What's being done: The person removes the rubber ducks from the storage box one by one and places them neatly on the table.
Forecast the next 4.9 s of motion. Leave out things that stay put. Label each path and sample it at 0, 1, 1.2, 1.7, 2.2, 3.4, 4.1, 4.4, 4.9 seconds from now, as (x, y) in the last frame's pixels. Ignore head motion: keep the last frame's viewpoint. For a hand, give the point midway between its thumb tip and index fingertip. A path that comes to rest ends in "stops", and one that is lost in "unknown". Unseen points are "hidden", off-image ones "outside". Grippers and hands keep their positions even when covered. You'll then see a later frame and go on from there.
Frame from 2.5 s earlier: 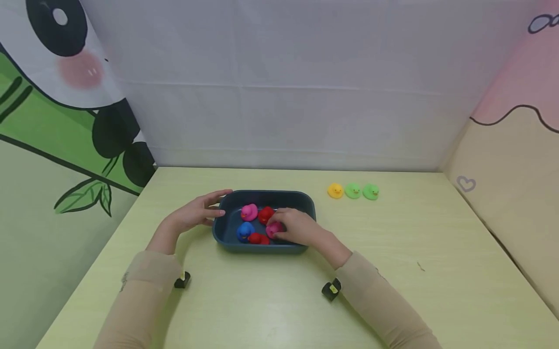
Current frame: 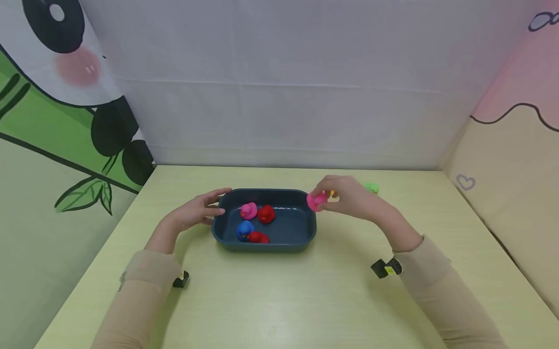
pink rubber duck: (316, 201) (357, 183) (365, 180) (383, 165) (391, 167) (392, 172) (391, 184) (391, 188) (389, 191)
right hand: (308, 203) (352, 187) (358, 184) (376, 172) (384, 172) (384, 174) (383, 182) stops

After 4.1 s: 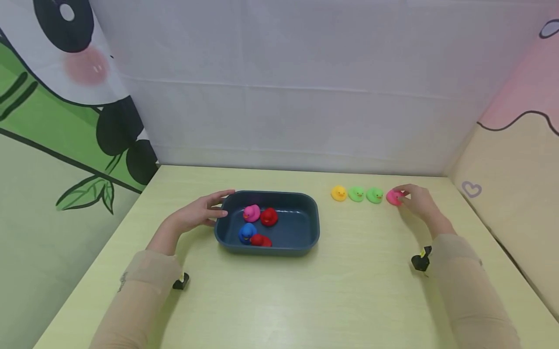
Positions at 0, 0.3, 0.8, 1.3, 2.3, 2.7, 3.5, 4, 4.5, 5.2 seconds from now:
pink rubber duck: (395, 198) (393, 204) (388, 216) stops
right hand: (387, 194) (387, 195) (389, 195) (391, 191) (376, 181) (362, 189) (315, 196) (282, 210) (260, 220) (256, 216)

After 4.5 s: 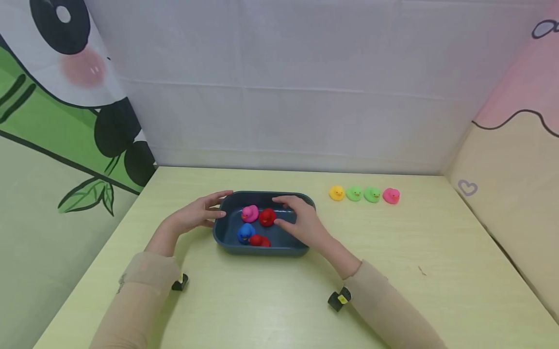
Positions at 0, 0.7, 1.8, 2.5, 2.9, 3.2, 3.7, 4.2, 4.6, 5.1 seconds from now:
red rubber duck: (267, 217) (267, 217) (267, 218) (270, 220) (273, 219) (277, 218) (281, 218) (295, 209) (309, 202) (323, 202)
right hand: (267, 210) (261, 207) (259, 219) (261, 219) (264, 218) (268, 218) (272, 219) (287, 210) (302, 202) (316, 203)

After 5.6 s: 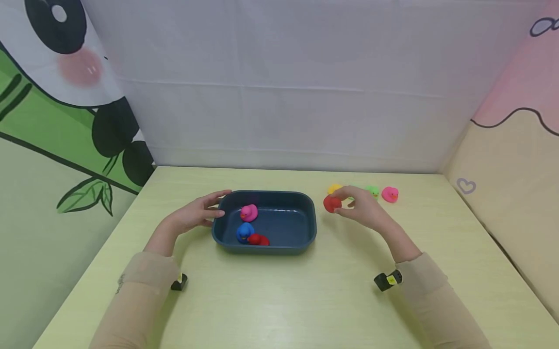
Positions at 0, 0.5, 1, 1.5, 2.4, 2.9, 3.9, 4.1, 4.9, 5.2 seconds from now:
right hand: (325, 204) (330, 205) (332, 208) (332, 209) (333, 205) (328, 203) (303, 197) (291, 204) (264, 212) (259, 218)

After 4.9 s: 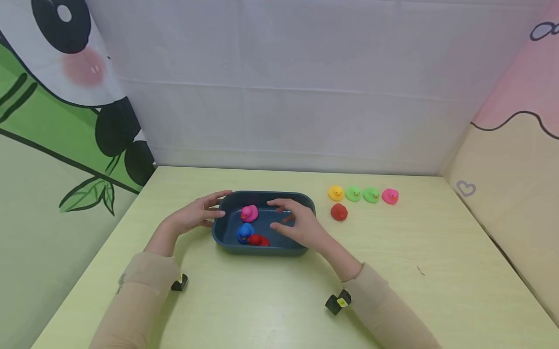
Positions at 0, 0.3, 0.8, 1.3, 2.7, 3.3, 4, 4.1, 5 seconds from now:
red rubber duck: (259, 240) (259, 240) (259, 240) (259, 240) (264, 238) (275, 230) (294, 218) (298, 216) (332, 202)
right hand: (262, 215) (257, 220) (251, 231) (248, 238) (255, 236) (265, 226) (284, 216) (288, 215) (323, 201)

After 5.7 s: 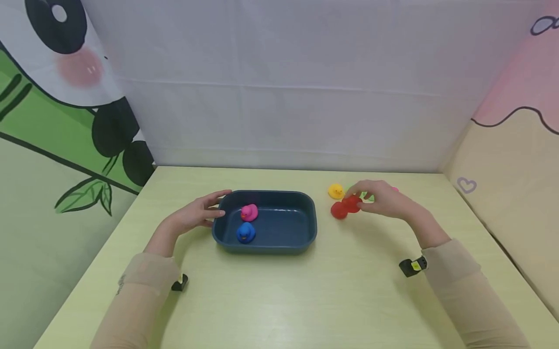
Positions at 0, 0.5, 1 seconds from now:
red rubber duck: (352, 204) (358, 211) (359, 215)
right hand: (342, 202) (350, 210) (350, 213)

